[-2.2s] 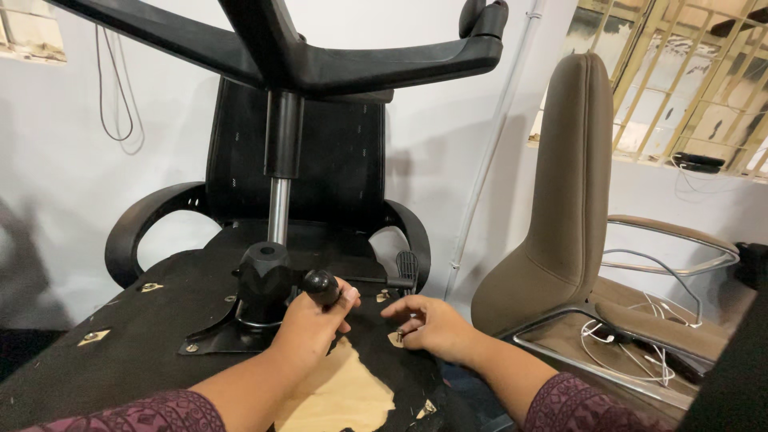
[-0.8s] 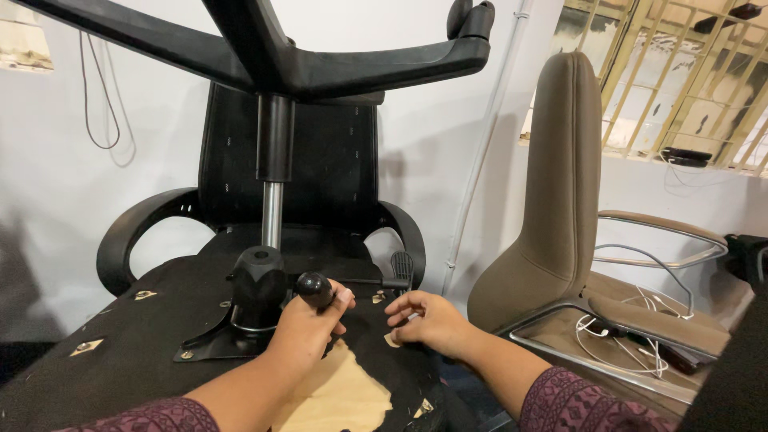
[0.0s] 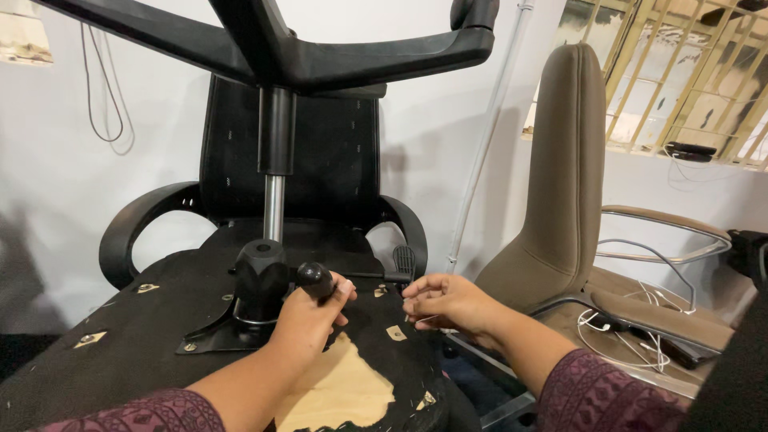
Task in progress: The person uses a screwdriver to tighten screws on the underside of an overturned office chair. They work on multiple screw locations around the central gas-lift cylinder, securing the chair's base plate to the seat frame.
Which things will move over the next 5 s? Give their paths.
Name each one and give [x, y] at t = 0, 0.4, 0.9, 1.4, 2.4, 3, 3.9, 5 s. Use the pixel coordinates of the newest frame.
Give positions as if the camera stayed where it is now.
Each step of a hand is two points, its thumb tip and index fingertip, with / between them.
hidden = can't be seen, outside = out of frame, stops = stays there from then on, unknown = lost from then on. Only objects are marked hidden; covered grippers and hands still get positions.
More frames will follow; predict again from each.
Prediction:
black-handled screwdriver: [317, 284] [318, 282] [315, 283] [279, 275] [302, 281] [304, 281] [342, 253] [450, 246]
small metal screw: [407, 317] [434, 378] [427, 380] [366, 347] [406, 331] [400, 334] [384, 271] hidden
left hand: [348, 286]/[350, 295] [342, 279]/[348, 288] [343, 280]/[347, 286] [316, 267]/[316, 274] [332, 279]/[336, 292] [335, 280]/[337, 289] [374, 263]/[355, 256] [403, 335]/[399, 328]
right hand: [409, 306]/[406, 297] [439, 363]/[437, 362] [437, 368]/[432, 359] [381, 343]/[379, 336] [408, 323]/[408, 322] [405, 332]/[404, 327] [392, 273]/[389, 252] [464, 214]/[462, 214]

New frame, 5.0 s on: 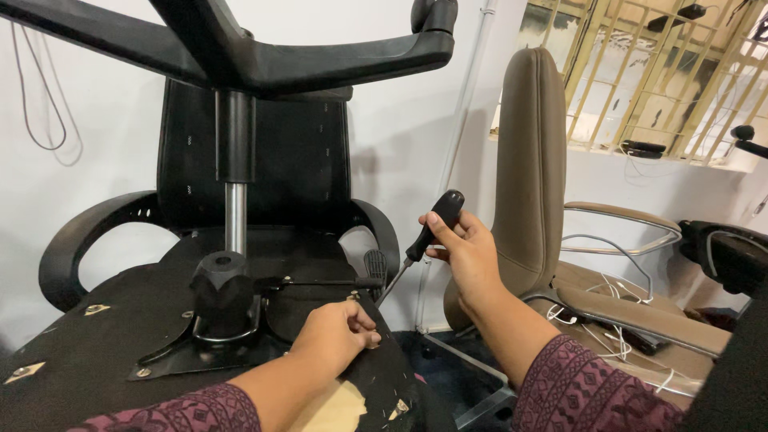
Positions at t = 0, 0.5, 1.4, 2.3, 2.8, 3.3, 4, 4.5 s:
black-handled screwdriver: [419, 247] [407, 253] [406, 250] [384, 252] [388, 251] [383, 254] stops
left hand: [374, 339]/[371, 332] [371, 332]/[370, 323] [375, 337]/[371, 328] [362, 322]/[377, 325] [363, 328]/[374, 330] [369, 335]/[371, 329] stops
right hand: [432, 215]/[430, 215] [423, 219]/[411, 207] [428, 214]/[423, 195] [395, 204]/[390, 177] [399, 206]/[394, 177] [385, 213]/[384, 178] [393, 210]/[385, 178] [386, 211]/[391, 189]

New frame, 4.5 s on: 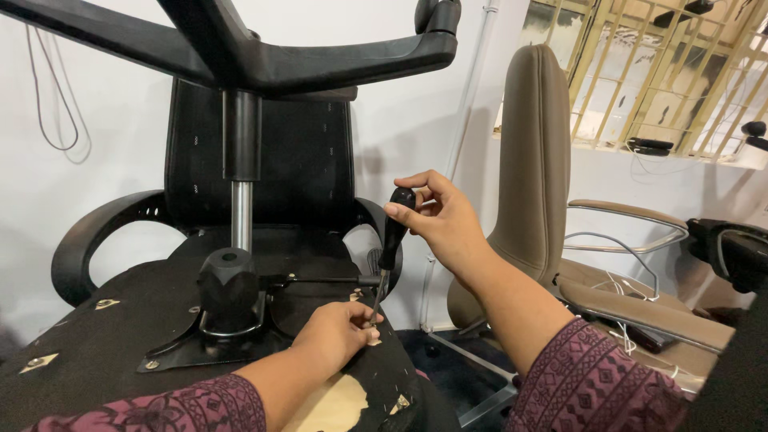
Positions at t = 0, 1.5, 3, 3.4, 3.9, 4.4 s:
left hand: [378, 333]/[382, 323] [376, 330]/[385, 319] [387, 328]/[388, 323] [385, 328]/[390, 321] [362, 330]/[381, 318] [367, 332]/[384, 318]
right hand: [391, 209]/[395, 188] [403, 203]/[399, 180] [399, 190]/[414, 188] [407, 198]/[423, 191] [423, 186]/[419, 191] [417, 196]/[416, 192]

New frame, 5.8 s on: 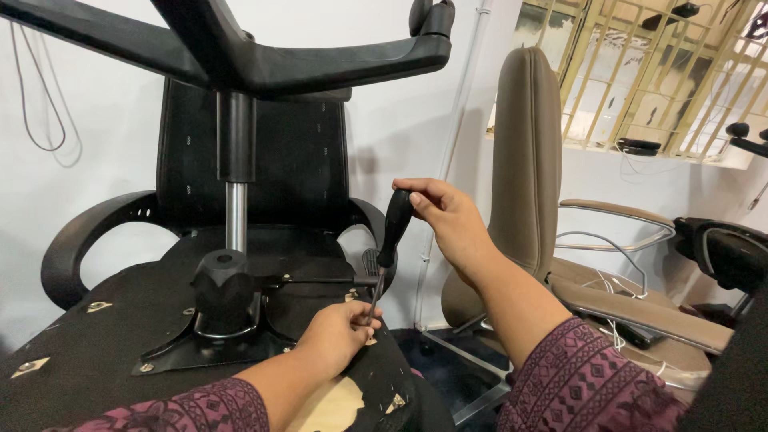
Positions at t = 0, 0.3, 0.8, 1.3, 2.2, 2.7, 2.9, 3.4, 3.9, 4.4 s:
black-handled screwdriver: [386, 254] [386, 264] [386, 261] [388, 256] [382, 279] [384, 280] [383, 280] [388, 268] [409, 257] [411, 264]
brown leather office chair: [526, 234] [526, 234] [526, 234] [526, 234] [530, 230] [566, 234] [587, 234] [610, 236] stops
left hand: [367, 334]/[378, 319] [369, 334]/[379, 321] [378, 331]/[372, 320] [378, 324]/[374, 332] [356, 300]/[354, 332] [357, 300]/[353, 332] [355, 300]/[353, 333] [363, 301]/[360, 332] [371, 336]/[362, 331] [371, 333]/[366, 312]
right hand: [409, 194]/[396, 184] [388, 215]/[392, 202] [389, 231]/[394, 196] [398, 216]/[408, 185] [552, 305]/[587, 302] [581, 290]/[603, 287] [574, 271]/[580, 277] [407, 239]/[401, 249] [428, 226]/[430, 224] [423, 234]/[426, 233]

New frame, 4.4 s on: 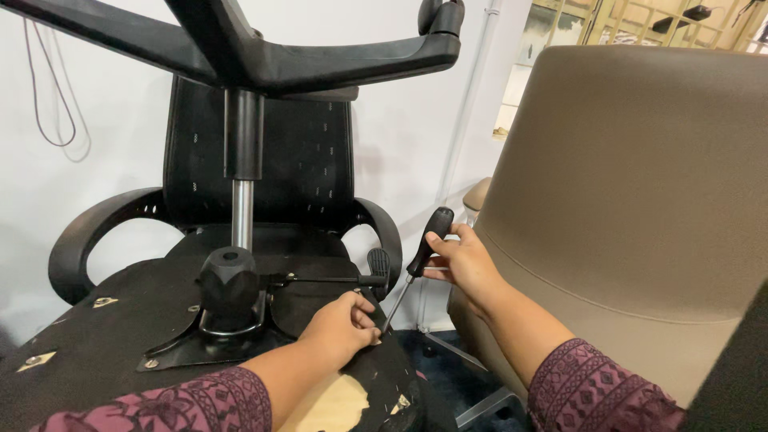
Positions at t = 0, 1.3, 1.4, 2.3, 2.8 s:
left hand: [376, 333]/[372, 312] [377, 335]/[388, 311] [375, 337]/[369, 310] [374, 340]/[370, 319] [372, 340]/[371, 322]
right hand: [431, 235]/[433, 233] [415, 234]/[421, 226] stops

